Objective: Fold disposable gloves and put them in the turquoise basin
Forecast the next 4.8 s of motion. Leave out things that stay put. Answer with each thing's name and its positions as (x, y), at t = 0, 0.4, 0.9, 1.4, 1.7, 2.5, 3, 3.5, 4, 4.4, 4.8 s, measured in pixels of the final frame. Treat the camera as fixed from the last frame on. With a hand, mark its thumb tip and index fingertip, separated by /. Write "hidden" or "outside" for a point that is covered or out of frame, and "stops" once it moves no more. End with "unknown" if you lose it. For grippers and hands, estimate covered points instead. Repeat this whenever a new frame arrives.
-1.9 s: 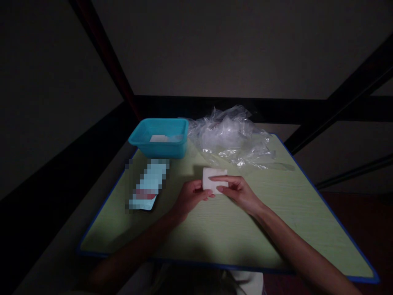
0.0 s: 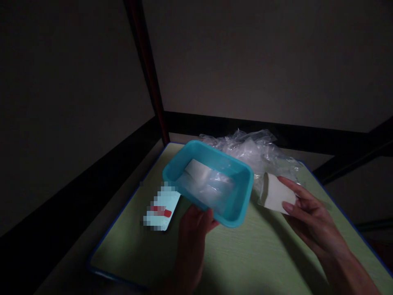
turquoise plastic basin: (209, 183) (214, 199) (217, 203) (217, 205) (217, 206) (219, 204) (217, 203) (216, 202) (215, 203) (209, 186) (191, 156)
white folded glove square: (278, 194) (274, 194) (222, 209) (222, 219) (220, 219) (216, 217) (217, 215) (218, 214) (218, 213) (214, 197) (202, 163)
left hand: (217, 207)/(212, 205) (219, 230)/(215, 221) (219, 233)/(216, 227) (219, 235)/(217, 227) (217, 235)/(214, 227) (220, 230)/(217, 226) (217, 227)/(215, 222) (217, 225)/(216, 221) (215, 227)/(214, 223) (209, 209)/(206, 209) (193, 166)/(188, 169)
right hand: (280, 199)/(276, 179) (275, 200)/(261, 175) (231, 208)/(207, 188) (233, 224)/(208, 205) (230, 225)/(209, 208) (227, 221)/(213, 208) (225, 227)/(219, 230) (226, 230)/(221, 235) (229, 202)/(224, 207) (254, 198)/(245, 198) (281, 216)/(275, 217)

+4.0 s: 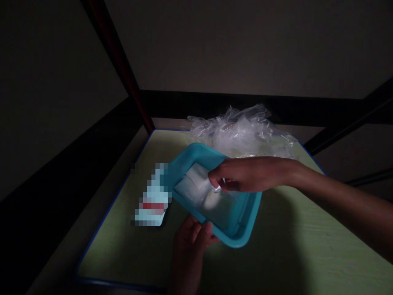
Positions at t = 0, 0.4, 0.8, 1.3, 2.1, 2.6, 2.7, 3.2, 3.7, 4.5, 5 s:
turquoise plastic basin: (209, 194) (201, 176) (175, 142) (169, 136) stops
white folded glove square: (214, 202) (209, 187) (190, 149) hidden hidden hidden hidden hidden hidden hidden hidden
clear disposable glove: hidden hidden hidden hidden hidden (221, 148) (222, 150) (225, 149) (233, 181) (234, 200) (236, 197)
left hand: (212, 220)/(211, 213) (204, 202)/(200, 201) (180, 154)/(174, 158) (173, 142)/(169, 144) (175, 142)/(173, 146) (221, 164)/(217, 156) (227, 164)/(224, 152) (232, 175)/(220, 152) (261, 258)/(247, 198) (234, 235)/(243, 205) (237, 246)/(242, 200)
right hand: (225, 189)/(220, 195) (256, 186)/(245, 186) (285, 200)/(278, 202) (279, 206)/(274, 209) (270, 213)/(264, 213) (251, 203)/(246, 202) (248, 201)/(244, 202) (252, 199)/(249, 196) (258, 189)/(253, 177) (264, 200)/(257, 186) (265, 201)/(259, 185)

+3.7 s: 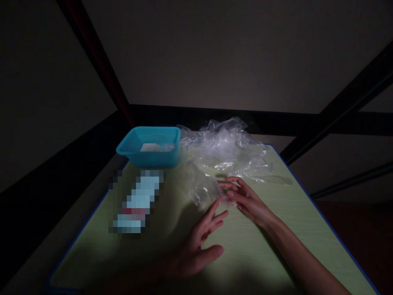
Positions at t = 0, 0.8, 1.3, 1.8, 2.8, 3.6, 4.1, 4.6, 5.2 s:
clear disposable glove: (204, 185) (207, 203) (210, 201) (213, 199) (215, 214) (223, 203) (213, 214) (217, 224) (218, 223)
left hand: (225, 254)/(219, 201) (208, 237)/(217, 208) (212, 249)/(217, 203) (200, 210)/(211, 195) (207, 233)/(222, 220) (197, 221)/(220, 214) (193, 250)/(208, 238) (216, 220)/(214, 194) (215, 225)/(213, 198)
right hand: (227, 192)/(227, 182) (233, 202)/(229, 190) (234, 204)/(230, 189) (236, 198)/(232, 184) (229, 199)/(222, 183) (251, 217)/(245, 194) (250, 255)/(233, 231) (217, 179)/(210, 182) (220, 180)/(214, 176)

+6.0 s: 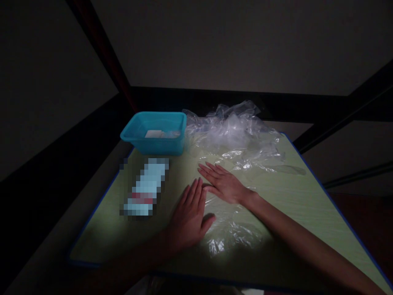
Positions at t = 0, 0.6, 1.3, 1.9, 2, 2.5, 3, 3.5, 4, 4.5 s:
clear disposable glove: (224, 212) (223, 212) (220, 216) (224, 216) (225, 218) (229, 220) (225, 219) (220, 217) (228, 210) (228, 211)
left hand: (215, 216)/(206, 190) (214, 220)/(206, 189) (206, 230)/(214, 197) (208, 224)/(221, 192) (211, 224)/(221, 191) (237, 202)/(228, 178) (218, 202)/(213, 179) (206, 201)/(200, 180) (233, 232)/(228, 201) (229, 240)/(224, 204)
right hand: (202, 190)/(198, 170) (210, 179)/(206, 163) (224, 191)/(226, 174) (236, 190)/(237, 173) (238, 189)/(238, 171) (232, 185)/(222, 171) (227, 185)/(223, 170) (229, 184)/(228, 168) (234, 215)/(226, 194) (234, 222)/(231, 196)

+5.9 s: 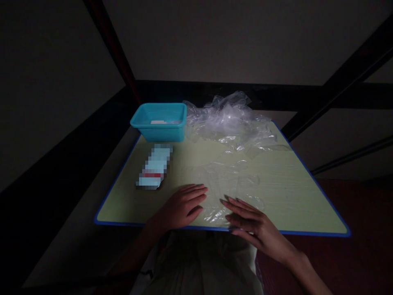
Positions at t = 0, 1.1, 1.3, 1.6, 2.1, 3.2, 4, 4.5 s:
clear disposable glove: (226, 189) (215, 185) (216, 185) (217, 184) (222, 183) (218, 184) stops
left hand: (201, 208)/(210, 201) (185, 201)/(192, 184) (185, 201)/(192, 185) (186, 200)/(191, 186) (213, 235)/(210, 197) (207, 237)/(206, 198) (203, 235)/(200, 197) (228, 238)/(219, 194)
right hand: (232, 231)/(220, 220) (230, 190)/(232, 198) (230, 188)/(233, 197) (235, 196)/(231, 188) (208, 228)/(210, 196) (222, 220)/(229, 186) (216, 222)/(213, 192) (216, 224)/(213, 192)

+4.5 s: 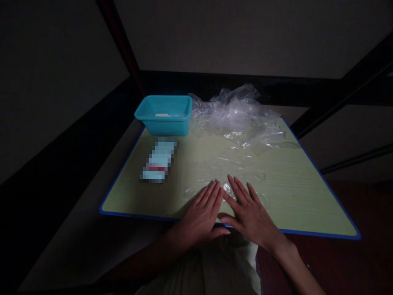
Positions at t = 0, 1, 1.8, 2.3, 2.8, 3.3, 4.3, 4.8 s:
left hand: (231, 234)/(223, 190) (195, 230)/(191, 193) (214, 173)/(216, 172) (216, 170)/(219, 166) (210, 163)/(215, 160) (216, 169)/(223, 165) (202, 169)/(198, 165) (200, 169)/(204, 157)
right hand: (219, 219)/(218, 188) (219, 218)/(224, 183) (231, 152)/(223, 149) (238, 151)/(233, 152) (239, 160)/(234, 156) (233, 171)/(225, 166) (258, 187)/(245, 181) (257, 203)/(244, 195)

